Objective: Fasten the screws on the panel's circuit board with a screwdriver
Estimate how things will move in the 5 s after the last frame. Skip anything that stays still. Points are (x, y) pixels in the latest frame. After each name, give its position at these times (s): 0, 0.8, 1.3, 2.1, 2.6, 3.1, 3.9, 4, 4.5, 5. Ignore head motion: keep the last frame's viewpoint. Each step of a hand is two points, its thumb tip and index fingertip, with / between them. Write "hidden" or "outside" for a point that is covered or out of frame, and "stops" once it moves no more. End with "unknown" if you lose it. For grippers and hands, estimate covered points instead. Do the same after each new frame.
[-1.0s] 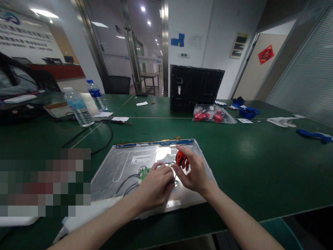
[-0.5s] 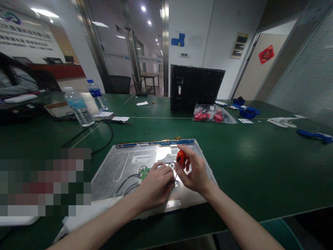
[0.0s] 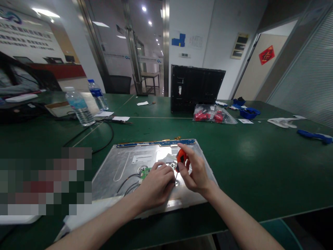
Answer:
right hand: (180, 165)/(177, 146) (174, 165)/(174, 148) (176, 163)/(178, 147) (177, 161)/(177, 145) (175, 161)/(176, 146) stops

